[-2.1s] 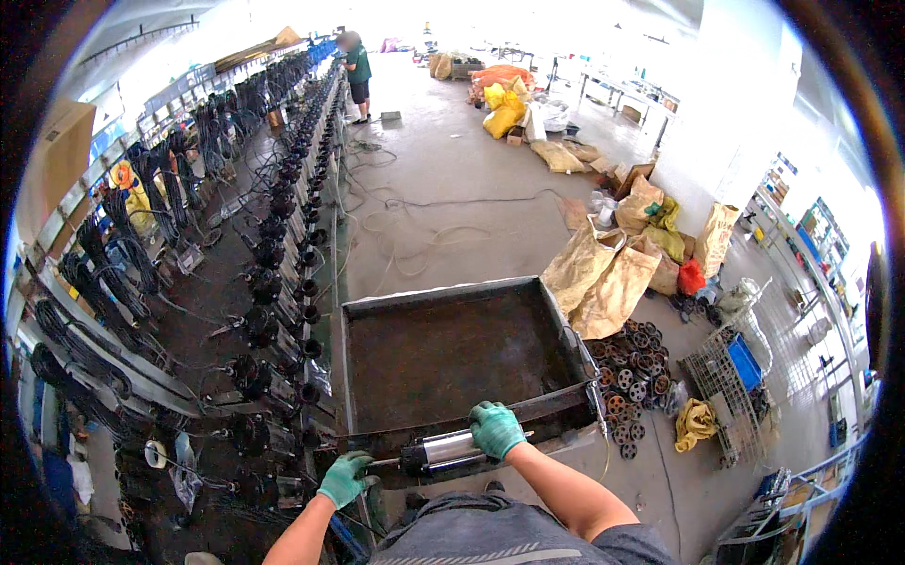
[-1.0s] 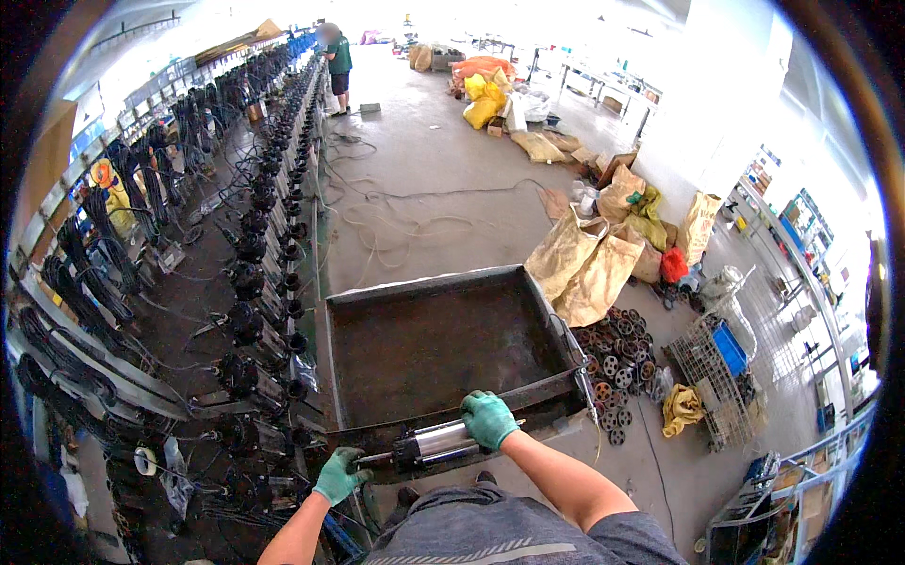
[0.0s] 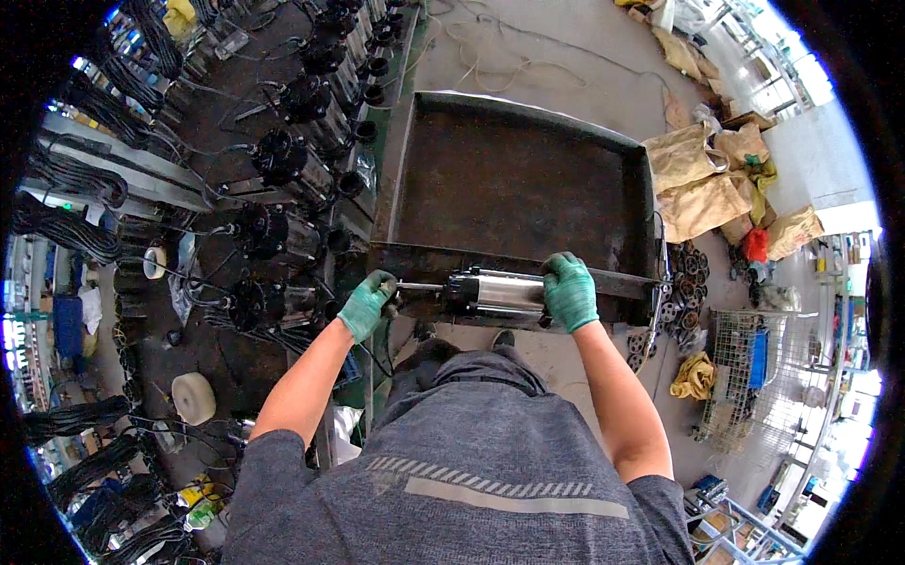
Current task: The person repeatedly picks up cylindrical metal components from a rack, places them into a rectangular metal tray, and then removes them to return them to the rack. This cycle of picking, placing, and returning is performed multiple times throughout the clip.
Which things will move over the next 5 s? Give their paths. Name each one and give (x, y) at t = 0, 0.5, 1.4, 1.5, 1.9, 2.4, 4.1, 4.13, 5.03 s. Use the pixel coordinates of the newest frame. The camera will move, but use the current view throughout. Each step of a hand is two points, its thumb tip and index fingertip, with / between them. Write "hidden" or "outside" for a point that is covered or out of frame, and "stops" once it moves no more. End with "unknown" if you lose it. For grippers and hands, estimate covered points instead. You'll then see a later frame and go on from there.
steel and black cylindrical pump motor: (506, 294) (503, 291) (483, 282) (486, 281) (486, 281) (487, 281) (482, 282) (482, 282) (569, 292)
T-handle socket wrench: (412, 287) (385, 257) stops
short metal hand tool: hidden hidden (561, 301) (562, 302) (564, 303) (569, 304) (602, 298) (611, 296) hidden
left hand: (392, 274)/(397, 280) (379, 252)/(387, 271) (459, 310)/(444, 275) (460, 310)/(444, 275) (459, 309)/(445, 275) (461, 309)/(446, 275) (384, 317)/(378, 316) (383, 314)/(381, 315) (550, 305)/(536, 312)
right hand: (550, 275)/(548, 267) (548, 273)/(547, 265) (573, 306)/(574, 304) (567, 308)/(569, 306) (570, 296)/(562, 301) (571, 306)/(560, 290) (615, 304)/(615, 295) (624, 306)/(624, 298) (593, 291)/(593, 283)

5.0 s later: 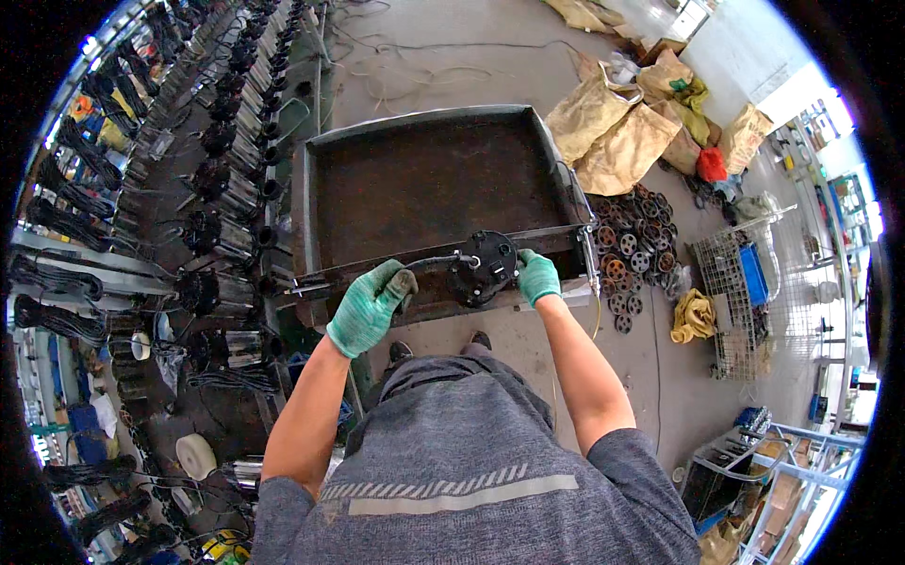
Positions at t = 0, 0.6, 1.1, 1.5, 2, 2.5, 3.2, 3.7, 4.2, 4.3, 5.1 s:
steel and black cylindrical pump motor: (484, 268) (482, 270) (446, 271) (400, 286) (482, 269) (413, 288) (429, 277) (382, 306) (240, 425) (236, 428) (240, 435)
coiled black power cable: (233, 380) (233, 380) (233, 380) (233, 380) (233, 380) (233, 380) (233, 377) (172, 497) outside outside (78, 449)
left hand: (411, 279)/(413, 291) (415, 283)/(418, 296) (321, 285)/(333, 296) (298, 302)/(308, 312) (385, 267)/(395, 282) (320, 317)/(328, 321) (257, 357)/(248, 381) (195, 522)/(186, 477) outside outside (105, 446)/(95, 437)
right hand: (518, 261)/(517, 253) (520, 263)/(520, 255) (509, 254)/(514, 241) (443, 266)/(443, 252) (516, 271)/(515, 259) (455, 267)/(453, 255) (470, 253)/(467, 243) (431, 286)/(421, 282) (260, 403)/(263, 399) (252, 415)/(257, 410) (415, 304)/(402, 289)

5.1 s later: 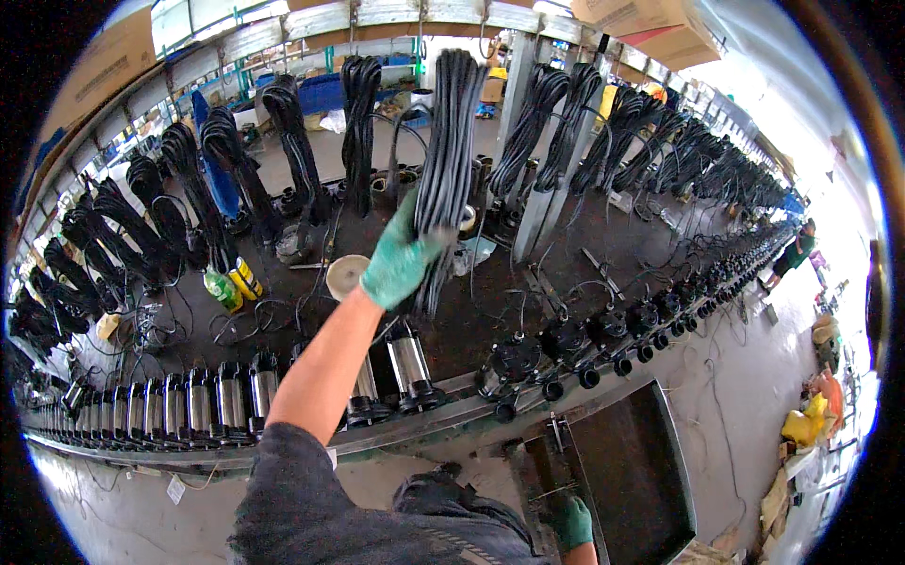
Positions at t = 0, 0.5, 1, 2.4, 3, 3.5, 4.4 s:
steel and black cylindrical pump motor: (509, 369) (509, 369) (509, 369) (565, 523) (564, 516) (553, 504) (557, 504)
coiled black power cable: (445, 177) (444, 146) (419, 126) (671, 255) stops
left hand: (449, 231)/(438, 195) (433, 129)/(462, 158) (423, 193)/(408, 179) (555, 455)/(542, 468) (552, 483)/(547, 466) (545, 491)/(543, 459) (549, 490)/(548, 461)
right hand: (543, 513)/(553, 500) (559, 517)/(560, 509) (549, 533)/(559, 525) (589, 550)/(596, 545) (583, 564)/(591, 564) outside (571, 564)/(572, 559)

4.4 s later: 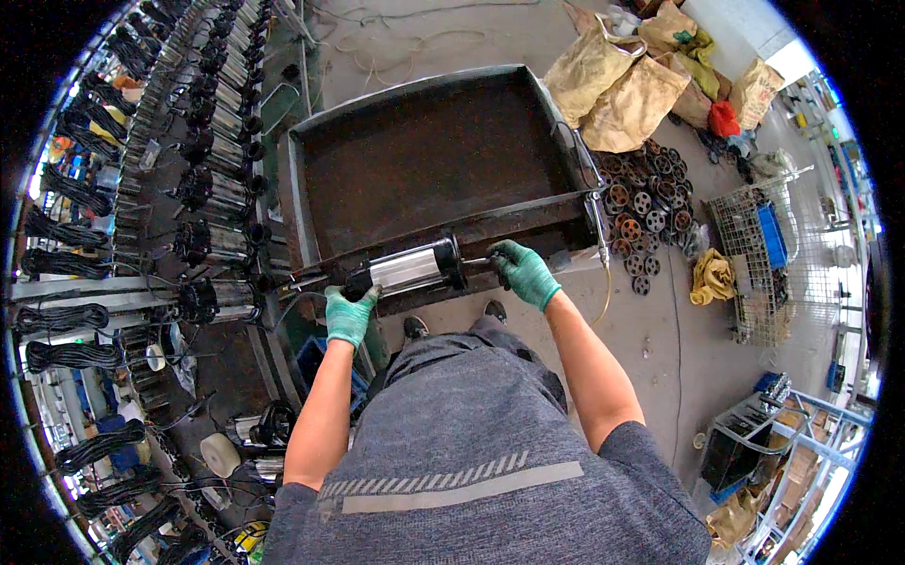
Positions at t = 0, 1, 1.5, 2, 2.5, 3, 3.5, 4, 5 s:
left hand: (378, 289)/(347, 285) (375, 287)/(346, 282) (376, 290)/(346, 286) (380, 290)/(351, 286) (382, 289)/(355, 286) (385, 288)/(354, 284) (363, 340)/(356, 327) (541, 478)/(533, 437) (389, 295)/(362, 281)
right hand: (493, 258)/(488, 253) (488, 247)/(485, 266) (488, 235)/(478, 255) (491, 248)/(485, 256) (496, 255)/(489, 245) (488, 247)/(485, 247) (499, 262)/(489, 249) (499, 271)/(483, 250) (483, 240)/(479, 257)

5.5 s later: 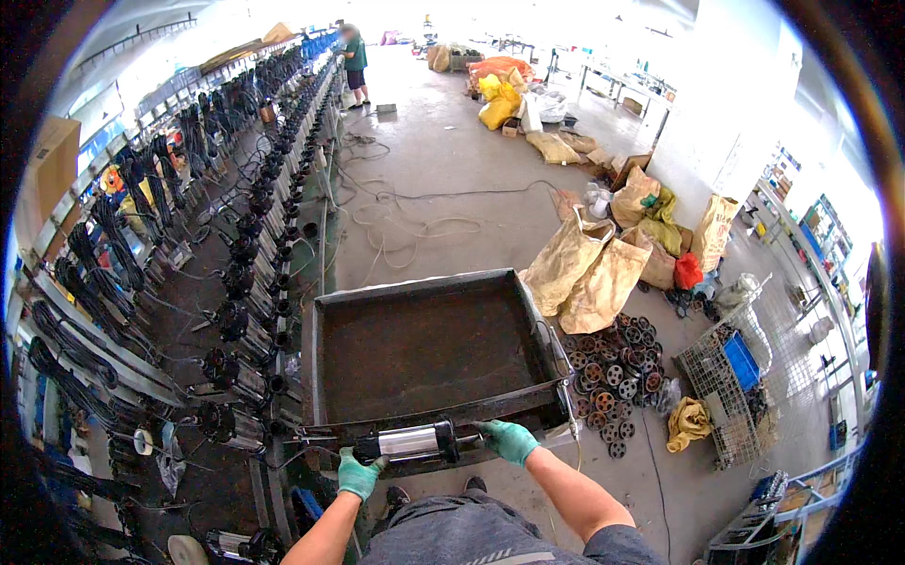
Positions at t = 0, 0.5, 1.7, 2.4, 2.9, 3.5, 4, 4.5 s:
pneumatic tool with air hose: (568, 408) (564, 402) (503, 447) (503, 449) (573, 386) (562, 403) stops
left hand: (386, 459)/(358, 447) (376, 461)/(351, 448) (378, 462)/(350, 449) (379, 460)/(350, 449) (380, 460)/(355, 449) (359, 452)/(345, 444) (312, 433)/(309, 431) (317, 446)/(315, 445)
right hand: (484, 444)/(474, 424) (550, 425)/(563, 414) (494, 422)/(489, 429) (492, 421)/(490, 428) (573, 397)/(576, 390) (483, 396)/(488, 390) (436, 414)/(441, 411) (444, 410)/(449, 408)

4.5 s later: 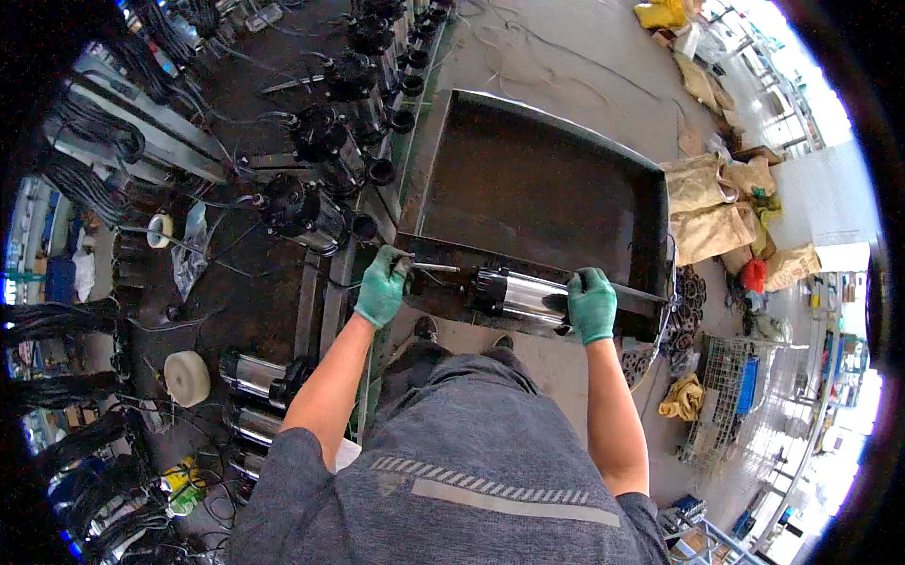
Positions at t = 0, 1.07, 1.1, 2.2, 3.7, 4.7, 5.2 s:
T-handle socket wrench: (427, 267) (446, 282) (446, 282) (444, 281) (438, 276) stops
left hand: (409, 262)/(406, 260) (434, 284)/(437, 266) (434, 286)/(436, 265) (431, 283)/(436, 267) (427, 284)/(432, 262) (431, 286)/(431, 273) (424, 287)/(412, 271)

